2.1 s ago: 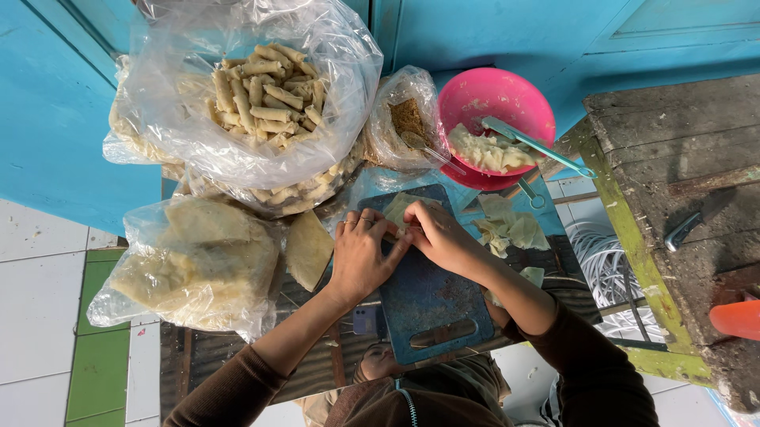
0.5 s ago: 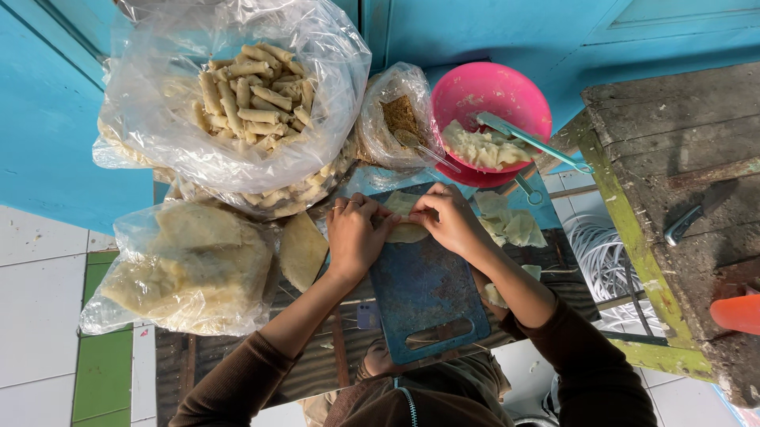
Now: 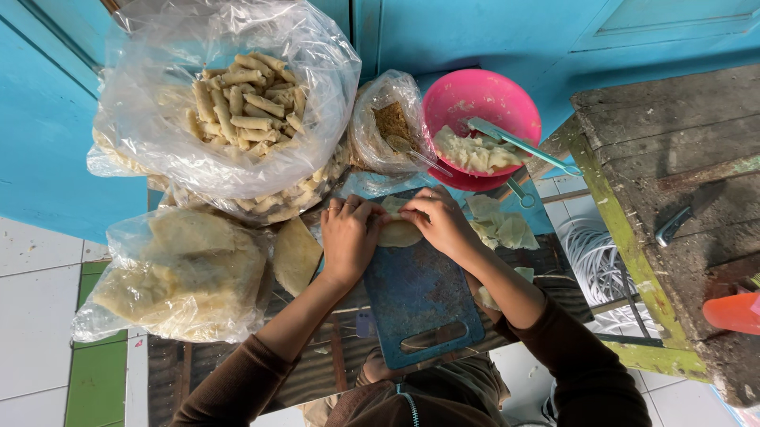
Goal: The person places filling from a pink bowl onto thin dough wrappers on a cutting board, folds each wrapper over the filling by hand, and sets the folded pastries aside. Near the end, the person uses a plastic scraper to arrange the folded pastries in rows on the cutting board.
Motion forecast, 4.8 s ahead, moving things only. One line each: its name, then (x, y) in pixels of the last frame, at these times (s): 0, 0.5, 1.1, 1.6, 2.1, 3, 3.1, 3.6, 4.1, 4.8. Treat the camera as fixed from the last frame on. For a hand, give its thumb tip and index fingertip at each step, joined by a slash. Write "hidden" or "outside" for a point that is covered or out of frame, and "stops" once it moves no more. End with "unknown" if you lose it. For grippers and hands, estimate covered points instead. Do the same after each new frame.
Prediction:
thin dough wrapper for a small roll: (394, 210) (391, 205) (290, 39) hidden hidden hidden hidden hidden hidden hidden
small clear plastic spoon: (416, 153) (416, 153) (413, 149) (411, 145) (414, 145) (419, 175) (418, 200) (418, 223) (420, 209) (416, 153)
left hand: (388, 215)/(380, 210) (392, 221)/(371, 205) (392, 219)/(379, 213) (395, 220)/(386, 215) (383, 220)/(370, 217) (408, 230)/(384, 201) (411, 231)/(385, 202) (416, 242)/(383, 202) (415, 243)/(384, 204) (409, 246)/(394, 216)
right hand: (399, 211)/(397, 207) (412, 207)/(395, 198) (354, 78)/(354, 61) (421, 151)/(421, 140) (421, 149)/(420, 139) (443, 186)/(436, 176) (441, 210)/(435, 201) (446, 231)/(442, 222) (451, 218)/(447, 209) (428, 215)/(435, 203)

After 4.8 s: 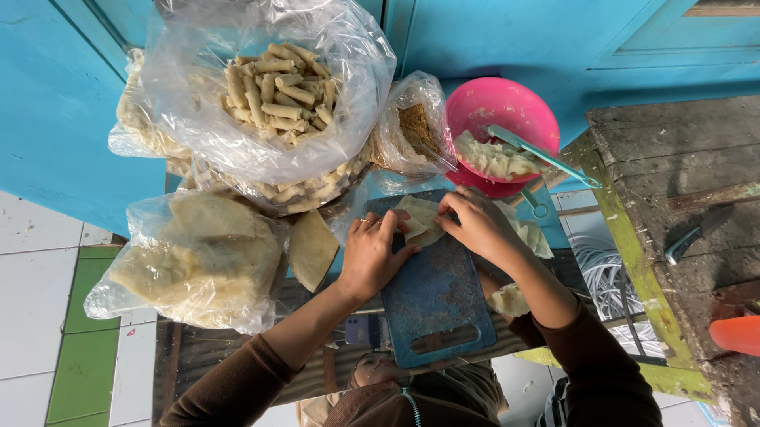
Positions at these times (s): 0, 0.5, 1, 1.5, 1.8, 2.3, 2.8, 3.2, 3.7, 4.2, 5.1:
left hand: (417, 250)/(405, 219) (406, 252)/(407, 233) (407, 247)/(411, 238) (407, 226)/(401, 226) (411, 229)/(399, 215) (408, 231)/(397, 219) (407, 243)/(401, 230) (404, 230)/(398, 228) (402, 227)/(395, 222) (412, 238)/(401, 229) (401, 218)/(388, 214)
right hand: (437, 220)/(445, 209) (436, 215)/(443, 208) (423, 217)/(424, 211) (417, 229)/(414, 223) (415, 222)/(415, 214) (413, 225)/(420, 216) (417, 241)/(419, 227) (421, 223)/(418, 219) (411, 223)/(420, 219) (419, 228)/(420, 221) (414, 225)/(414, 216)

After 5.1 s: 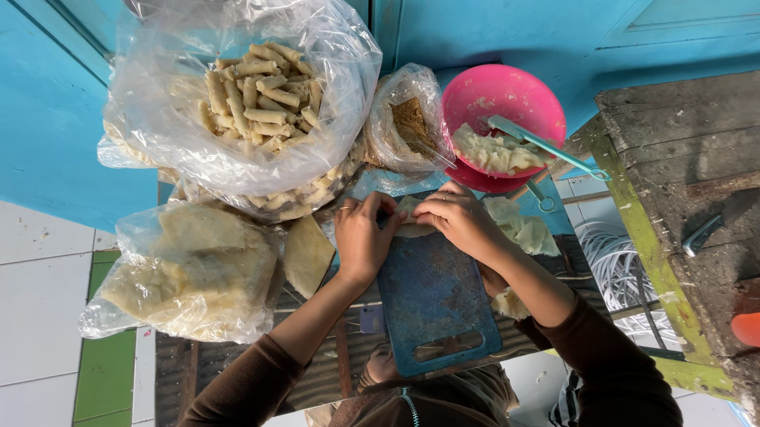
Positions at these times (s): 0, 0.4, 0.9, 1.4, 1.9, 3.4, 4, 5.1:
thin dough wrapper for a small roll: (407, 211) (410, 207) (411, 202) (427, 175) hidden hidden hidden hidden
small clear plastic spoon: (431, 152) (431, 152) (431, 152) (431, 152) hidden (429, 132) (431, 131) (435, 221)
left hand: (403, 215)/(390, 210) (405, 218)/(399, 211) (400, 219)/(386, 205) (403, 217)/(388, 211) (412, 214)/(403, 223) (407, 213)/(395, 192) (409, 213)/(398, 193) (410, 236)/(393, 203)
right hand: (417, 221)/(416, 211) (430, 213)/(415, 205) (433, 204)/(416, 180) (437, 180)/(444, 160) (361, 95)/(359, 77) (437, 131)/(436, 127) (441, 127)/(441, 118) (474, 228)/(467, 221)

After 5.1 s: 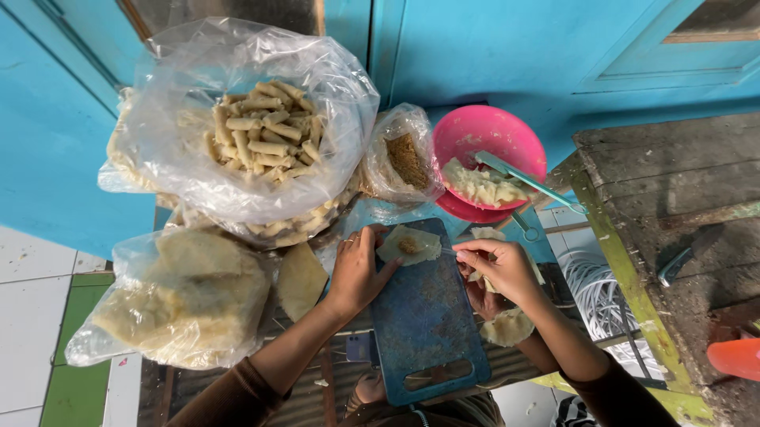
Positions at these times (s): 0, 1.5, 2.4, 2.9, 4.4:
small clear plastic spoon: (425, 248) (433, 249) (436, 192) (421, 179) (421, 179)
left hand: (400, 263)/(384, 230) (394, 258)/(384, 230) (388, 252)/(382, 230) (400, 258)/(389, 231) (401, 249)/(393, 245)
right hand: (462, 256)/(456, 248) (472, 255)/(466, 245) (478, 207)/(473, 198) (428, 244)/(438, 230) (408, 244)/(408, 230)

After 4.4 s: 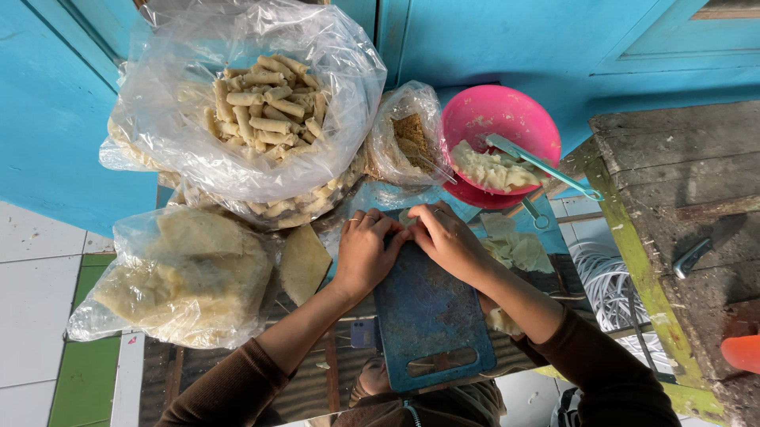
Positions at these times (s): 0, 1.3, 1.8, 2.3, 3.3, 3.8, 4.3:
thin dough wrapper for a small roll: (408, 219) (409, 220) (411, 226) (408, 218) (411, 219) (393, 61) hidden
left hand: (407, 235)/(399, 230) (406, 231)/(399, 226) (408, 235)/(400, 230) (401, 216)/(385, 204) (418, 230)/(403, 199) (303, 251)/(305, 224) (314, 259)/(296, 244)
right hand: (414, 230)/(414, 216) (414, 226)/(414, 218) (419, 240)/(420, 227) (434, 228)/(420, 210) (418, 220)/(417, 211) (413, 74)/(444, 72) (397, 249)/(390, 225)

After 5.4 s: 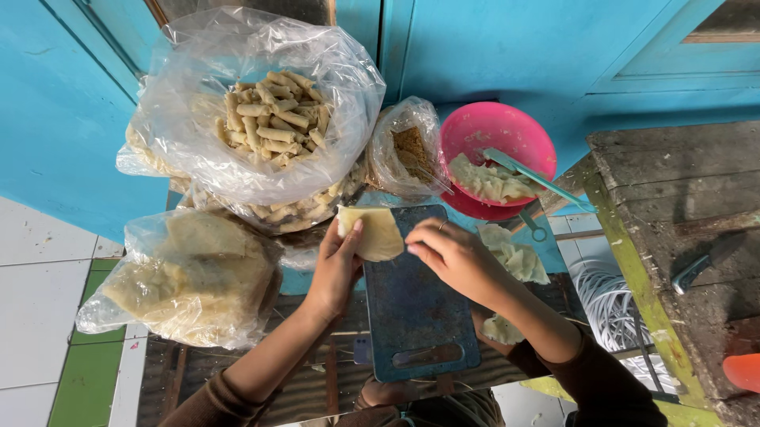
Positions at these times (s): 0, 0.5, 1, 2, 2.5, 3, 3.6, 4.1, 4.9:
stack of dough wrappers: (372, 232) (386, 241) (384, 239) (381, 263) (379, 267) stops
single thin dough wrapper: hidden hidden hidden (420, 227) (414, 224) (412, 226) (409, 230) stops
left hand: (358, 225)/(366, 216) (360, 247)/(379, 220) (371, 256)/(373, 218) (361, 258)/(364, 225) (359, 264)/(361, 236) (362, 266)/(365, 241) (357, 259)/(356, 238) (353, 262)/(351, 237) (363, 273)/(357, 239)
right hand: (409, 253)/(411, 242) (394, 256)/(394, 245) (397, 257)/(394, 248) (438, 206)/(428, 203) (420, 247)/(389, 226) (412, 260)/(390, 227) (433, 227)/(443, 219) (424, 223)/(427, 217) (387, 274)/(388, 267)

